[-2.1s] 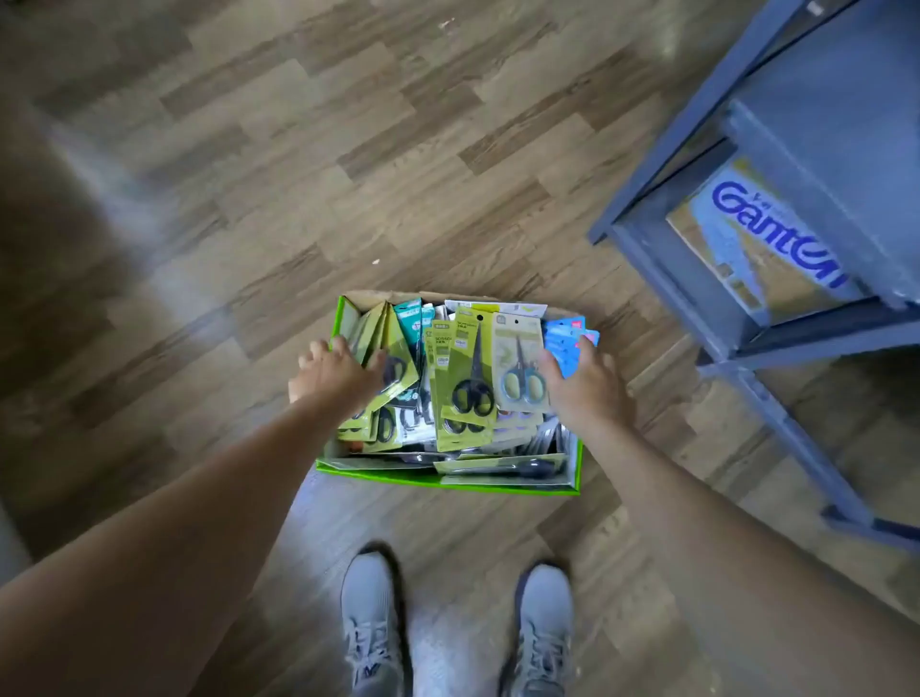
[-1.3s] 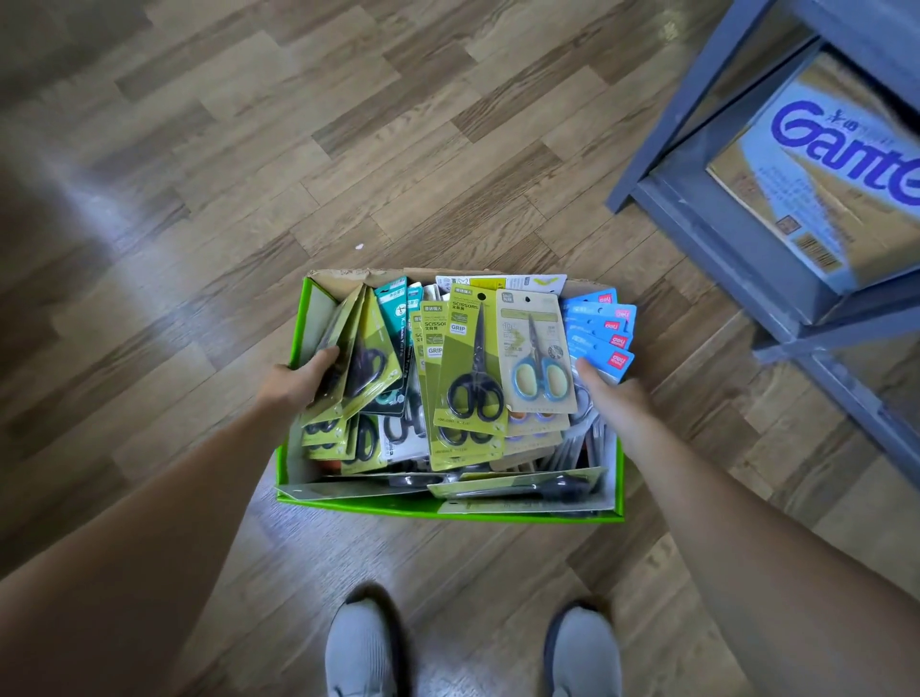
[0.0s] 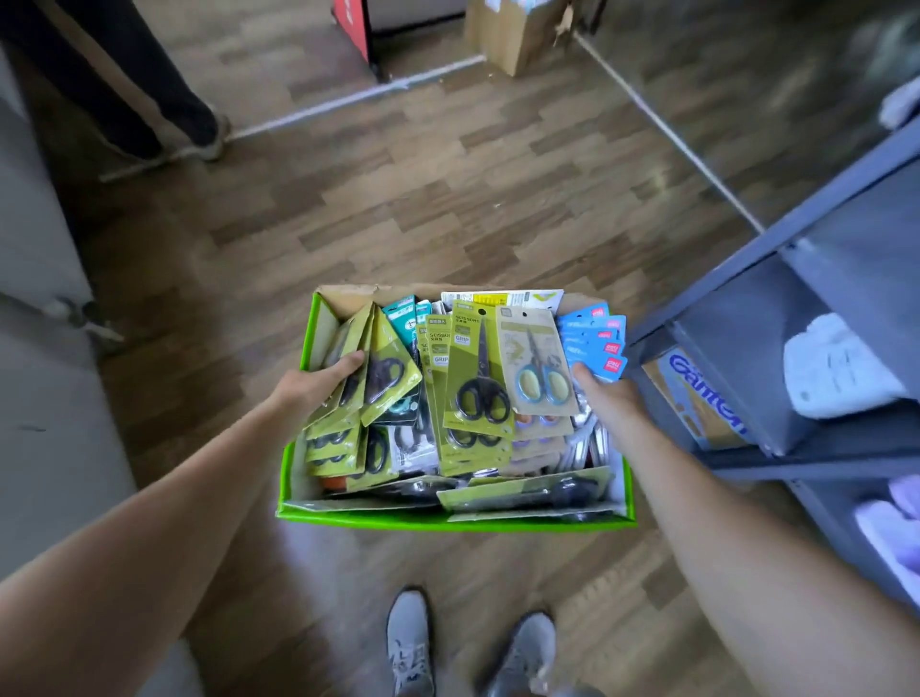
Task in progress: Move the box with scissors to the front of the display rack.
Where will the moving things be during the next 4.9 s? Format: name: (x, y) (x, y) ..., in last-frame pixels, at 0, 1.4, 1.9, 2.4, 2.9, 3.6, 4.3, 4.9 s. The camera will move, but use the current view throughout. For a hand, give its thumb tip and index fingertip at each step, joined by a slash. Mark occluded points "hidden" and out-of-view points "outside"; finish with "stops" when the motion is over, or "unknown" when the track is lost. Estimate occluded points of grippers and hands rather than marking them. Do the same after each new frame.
green cardboard box of scissors: (459, 408) outside outside outside outside outside outside outside
left hand: (363, 353)/(335, 381) outside unknown
right hand: (578, 362)/(583, 383) outside/(691, 7) outside outside outside outside outside outside

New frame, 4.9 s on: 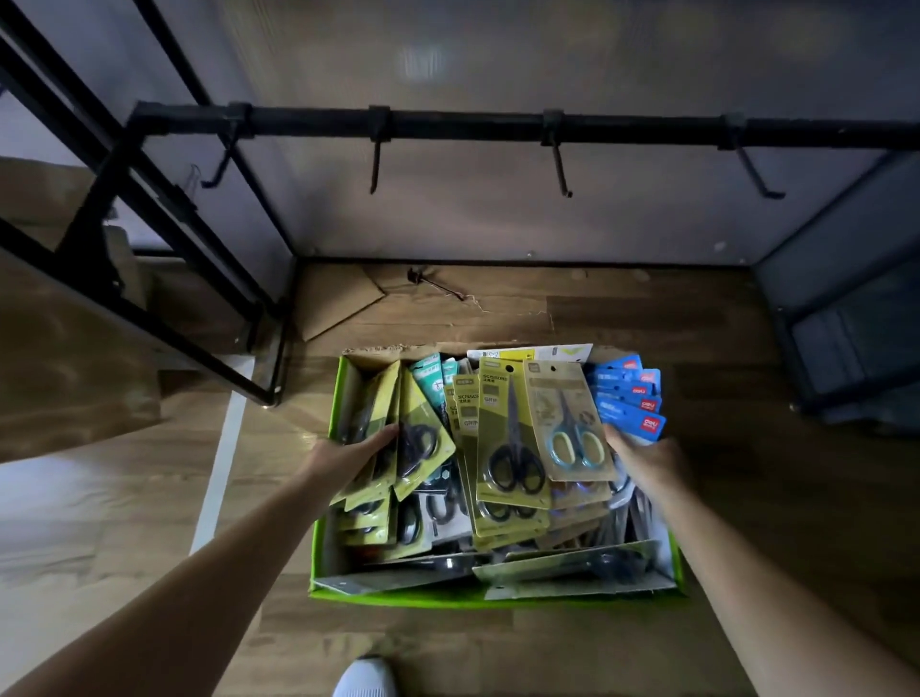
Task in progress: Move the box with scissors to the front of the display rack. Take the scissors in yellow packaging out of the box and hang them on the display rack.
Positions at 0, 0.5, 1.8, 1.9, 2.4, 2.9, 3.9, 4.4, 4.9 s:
green cardboard box of scissors: (493, 477) (499, 467) (333, 422) stops
scissors in yellow packaging: (372, 430) (372, 430) (336, 456) (334, 460) (336, 469) (334, 429) (171, 305) (195, 264) (216, 206)
scissors in yellow packaging: hidden hidden hidden hidden hidden (334, 402) (201, 334) (187, 336) (202, 332)
left hand: (404, 434)/(375, 462) (423, 420)/(347, 453) (365, 406)/(365, 405) (361, 415)/(368, 418) (339, 439)/(349, 424) (342, 363)/(375, 377) (169, 287)/(194, 296) (154, 288)/(179, 294) (182, 284)/(203, 287)
right hand: (602, 427)/(615, 448) (584, 411)/(633, 432) (376, 387)/(412, 405) (370, 400)/(408, 410) (365, 430)/(390, 417) (386, 399)/(380, 380) (259, 238)/(248, 227) (265, 210)/(271, 203) (277, 177)/(292, 181)

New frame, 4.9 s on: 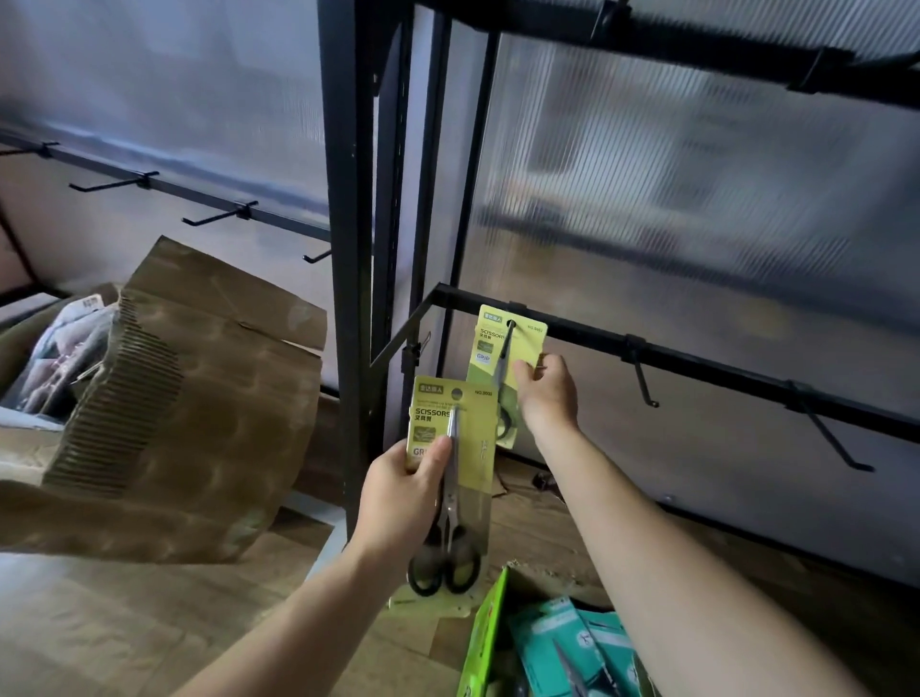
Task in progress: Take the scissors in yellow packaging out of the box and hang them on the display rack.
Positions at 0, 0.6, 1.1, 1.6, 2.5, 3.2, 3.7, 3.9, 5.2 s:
scissors in yellow packaging: (505, 374) (517, 347) (517, 347) hidden hidden hidden hidden hidden hidden
scissors in yellow packaging: (448, 489) (483, 482) (503, 430) (507, 372) (507, 328) hidden hidden hidden hidden
scissors in yellow packaging: hidden (429, 491) (414, 495) (464, 480) (491, 424) (498, 366) (504, 359) stops
left hand: (444, 432)/(457, 441) (435, 417)/(463, 433) (381, 415)/(395, 467) (460, 414)/(478, 426) (474, 377)/(467, 378) (502, 405)/(481, 371) (590, 569)/(561, 519) (640, 642)/(612, 592) (678, 604)/(667, 600)
right hand: (521, 361)/(528, 368) (496, 438)/(511, 423) (516, 391)/(532, 381) (524, 367)/(541, 369) (508, 391)/(516, 401) (523, 401)/(556, 391) (626, 588)/(646, 566) (655, 643)/(677, 629) (692, 648)/(694, 643)

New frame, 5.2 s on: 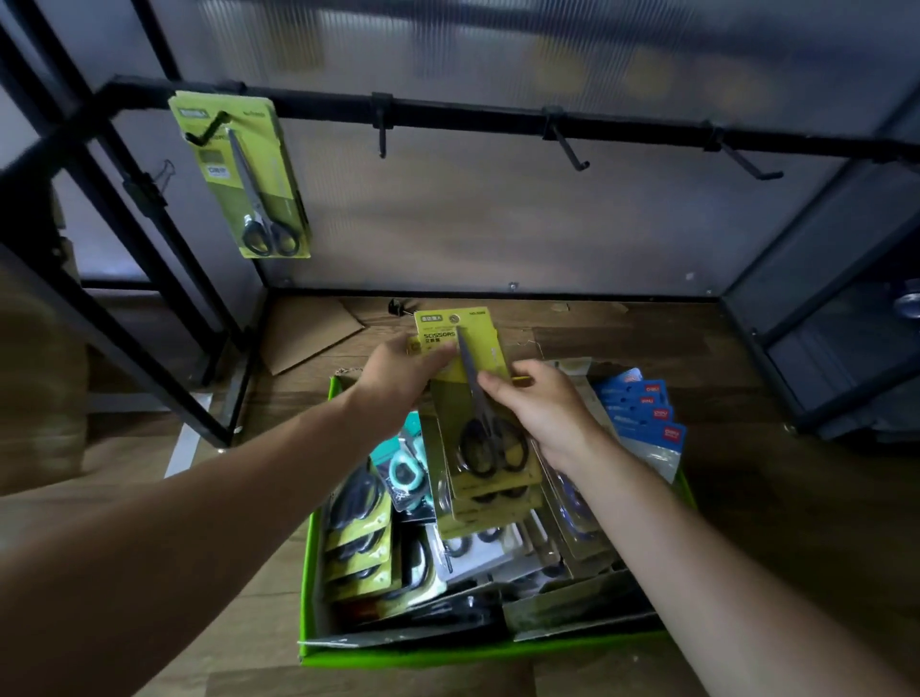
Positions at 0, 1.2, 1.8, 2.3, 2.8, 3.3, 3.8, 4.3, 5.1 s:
scissors in yellow packaging: (476, 398) (27, 220) (27, 157) outside outside hidden hidden hidden hidden
scissors in yellow packaging: (474, 446) (84, 306) (2, 302) (23, 271) (85, 212) (140, 187) (42, 51) (42, 51) hidden
scissors in yellow packaging: hidden (186, 362) (127, 361) (177, 347) (181, 326) (187, 328) (209, 273) (246, 245) (250, 176)
left hand: (459, 343)/(455, 345) (164, 263)/(169, 257) (93, 262)/(101, 259) (152, 243)/(161, 235) (113, 221)/(144, 221) (92, 216)/(124, 224) (131, 154)/(136, 165) (166, 147)/(160, 155) (225, 207)/(165, 144)
right hand: (472, 371)/(485, 371) (234, 244)/(272, 190) (226, 199)/(256, 144) (265, 187)/(275, 168) (236, 174)/(240, 162) (235, 144)/(265, 141) (264, 128)/(270, 142) (236, 154)/(243, 159) (265, 168)/(298, 159)

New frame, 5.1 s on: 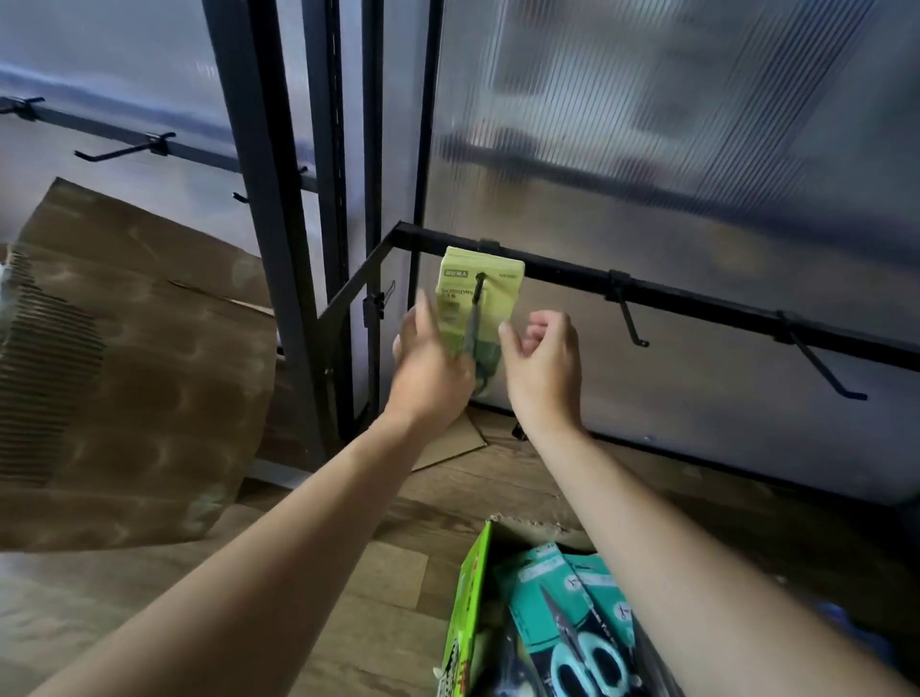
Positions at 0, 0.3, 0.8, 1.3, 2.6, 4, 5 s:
scissors in yellow packaging: hidden hidden hidden hidden hidden (610, 681) (590, 617)
scissors in yellow packaging: hidden hidden hidden hidden hidden outside (562, 670)
left hand: (460, 351)/(426, 288) (471, 475)/(456, 425) outside/(534, 665) outside/(557, 646) outside/(578, 649) (562, 696)/outside (573, 592)/(570, 595)
right hand: (506, 325)/(533, 319) (518, 470)/(540, 453) outside/(568, 639) outside/(567, 640) (602, 631)/(605, 667) outside/(591, 668) (582, 632)/(577, 570)

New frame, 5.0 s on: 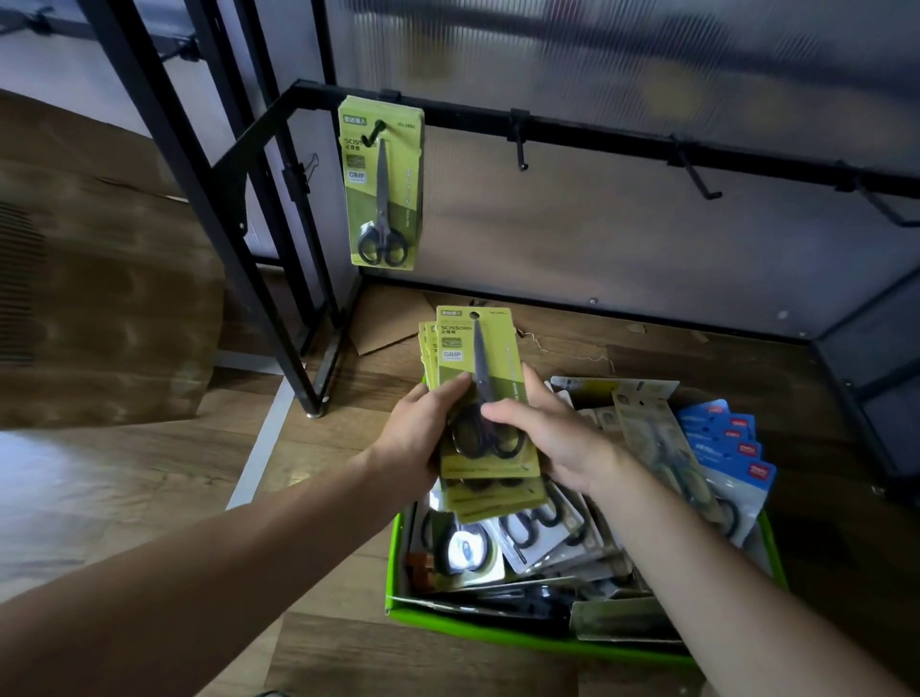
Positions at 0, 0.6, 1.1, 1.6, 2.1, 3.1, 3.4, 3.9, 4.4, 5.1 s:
scissors in yellow packaging: (483, 392) (431, 329) (392, 257) (392, 234) (393, 182) (374, 112) hidden hidden hidden hidden
scissors in yellow packaging: (463, 431) (360, 337) (299, 269) (242, 255) (278, 223) (366, 212) (361, 182) (328, 76) (328, 76) hidden
scissors in yellow packaging: hidden hidden hidden hidden hidden (299, 266) (304, 260) (337, 255) (378, 224) (377, 103)
scissors in yellow packaging: hidden hidden hidden hidden hidden (295, 245) (307, 238) (332, 231) (280, 207) (354, 219)
left hand: (473, 380)/(478, 389) (376, 295)/(401, 312) (315, 250)/(332, 252) (261, 235)/(284, 257) (298, 207)/(318, 210) (251, 197)/(273, 255) (260, 192)/(287, 244) (300, 183)/(319, 228) (243, 171)/(263, 223) (328, 178)/(333, 220)
right hand: (479, 405)/(479, 367) (445, 318)/(451, 302) (410, 224)/(411, 204) (404, 204)/(407, 192) (407, 189)/(417, 192) (398, 185)/(411, 173) (393, 171)/(409, 174) (378, 162)/(381, 193) (388, 162)/(401, 168) (422, 147)/(420, 169)

